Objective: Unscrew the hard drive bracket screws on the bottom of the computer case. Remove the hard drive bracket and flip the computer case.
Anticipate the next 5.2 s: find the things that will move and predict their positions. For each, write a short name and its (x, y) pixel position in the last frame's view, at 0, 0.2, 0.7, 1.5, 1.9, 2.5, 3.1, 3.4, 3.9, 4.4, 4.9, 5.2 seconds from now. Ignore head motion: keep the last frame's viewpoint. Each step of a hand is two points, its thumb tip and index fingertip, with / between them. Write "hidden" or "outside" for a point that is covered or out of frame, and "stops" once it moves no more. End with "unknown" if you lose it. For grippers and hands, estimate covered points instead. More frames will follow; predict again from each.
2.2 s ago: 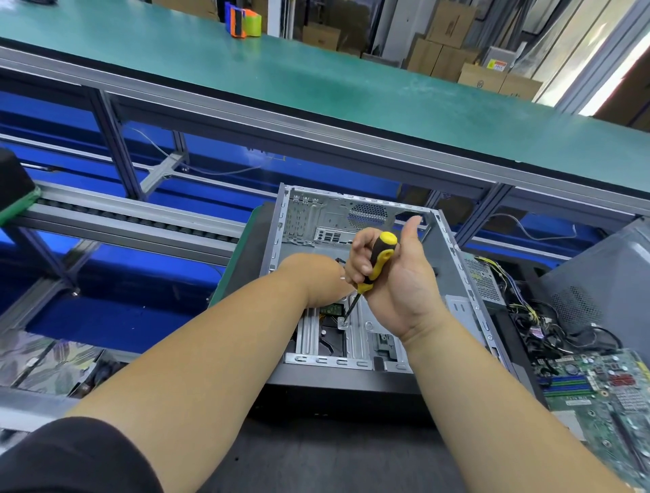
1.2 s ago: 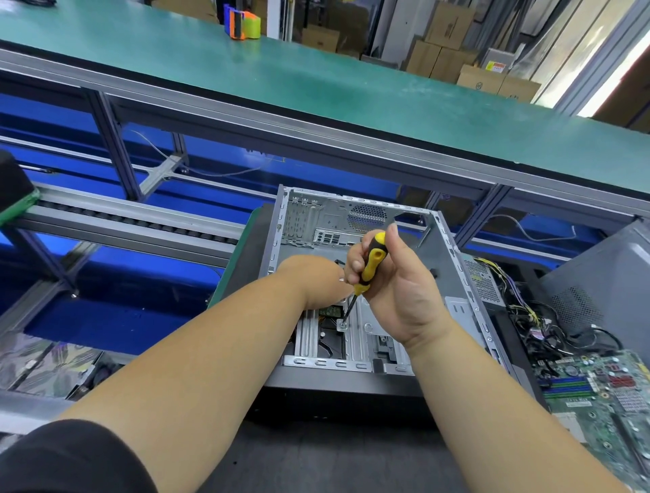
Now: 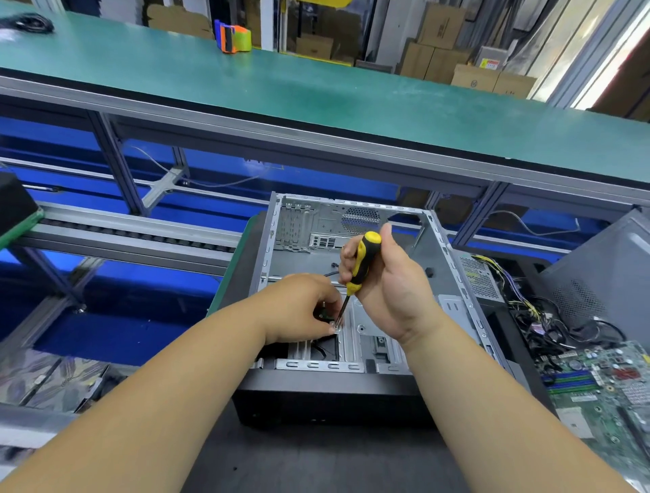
yellow and black screwdriver: (360, 268) (361, 271) (357, 269) (414, 251) (488, 266) (630, 326) (576, 399) (555, 410) stops
hard drive with green circuit board: (323, 346) (323, 346) (323, 346) (323, 346) (323, 346) (323, 346) (323, 346) (323, 346) (323, 346) (323, 346) (323, 346) (320, 326)
small screw: (336, 324) (335, 327) (337, 325) (346, 302) (394, 281) hidden hidden hidden hidden hidden hidden hidden
left hand: (335, 326)/(334, 317) (335, 326)/(335, 319) (343, 322)/(331, 314) (345, 300)/(344, 306) (388, 279)/(395, 284) (587, 363)/(586, 360) (556, 370)/(554, 375) (583, 367)/(593, 375) (577, 344)/(586, 348) (425, 288)/(431, 292) (310, 277)/(313, 262) (310, 271)/(310, 267)
right hand: (382, 222)/(345, 255) (385, 220)/(339, 253) (372, 225)/(343, 255) (474, 202)/(425, 229) (530, 231)/(491, 254) (610, 331)/(606, 332) (566, 403)/(577, 399) (547, 413)/(561, 407) (546, 368)/(564, 371) (452, 277)/(456, 281) (324, 341)/(324, 268) (317, 354)/(312, 267)

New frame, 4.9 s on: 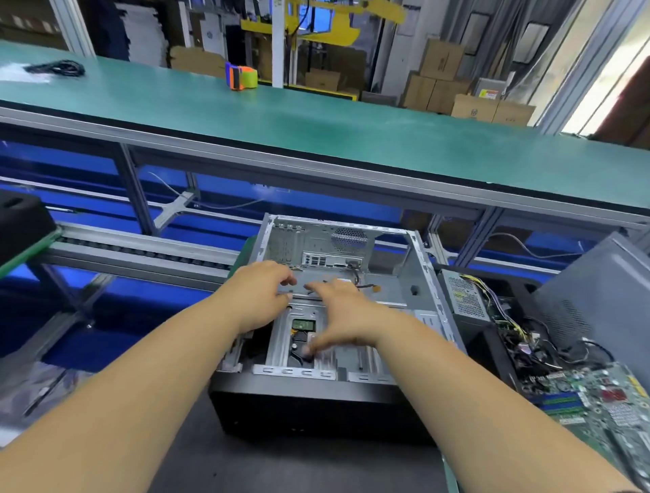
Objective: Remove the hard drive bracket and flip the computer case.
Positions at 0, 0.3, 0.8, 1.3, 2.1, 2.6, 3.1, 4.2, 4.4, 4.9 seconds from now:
hard drive with green circuit board: (301, 341) (300, 337) (300, 339) (299, 291) (330, 236) (428, 260) (538, 320) (479, 375) (485, 378) (491, 372)
left hand: (292, 291)/(296, 277) (294, 286)/(295, 283) (299, 276)/(292, 290) (297, 273)/(297, 282) (341, 267)/(313, 209) (421, 297)/(404, 215) (514, 323)/(491, 263) (488, 336)/(473, 293) (490, 336)/(476, 294) (446, 330)/(438, 288)
right hand: (302, 350)/(307, 283) (295, 363)/(297, 282) (294, 345)/(301, 277) (307, 284)/(311, 290) (356, 242)/(357, 243) (448, 247)/(440, 252) (566, 299)/(559, 302) (490, 367)/(494, 364) (523, 375)/(496, 360) (478, 322)/(480, 334)

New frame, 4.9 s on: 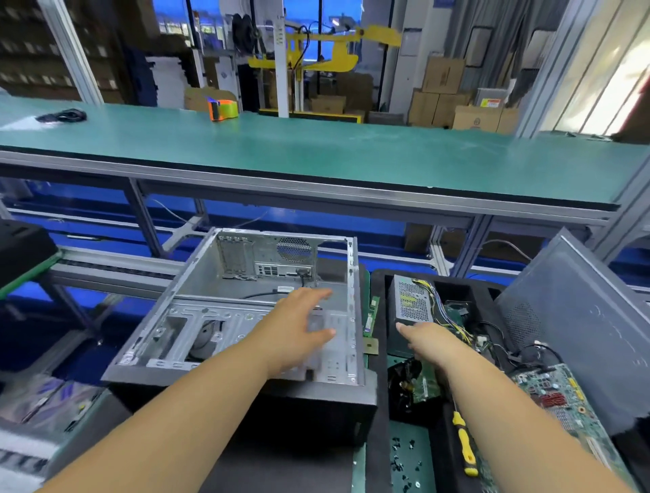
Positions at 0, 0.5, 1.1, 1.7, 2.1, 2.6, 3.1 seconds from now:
open metal computer case: (259, 323) (259, 323) (262, 317) (266, 238) (267, 243) (267, 242) (273, 232)
left hand: (333, 326)/(333, 286) (204, 287)/(192, 254) (185, 298)/(189, 304) (187, 245)/(183, 230) (189, 271)/(179, 247) (177, 280)/(185, 275) (187, 264)/(195, 265)
right hand: (396, 322)/(407, 336) (333, 299)/(358, 309) (355, 310)/(350, 318) (339, 269)/(343, 250) (331, 292)/(340, 266) (307, 318)/(342, 299) (322, 304)/(346, 293)

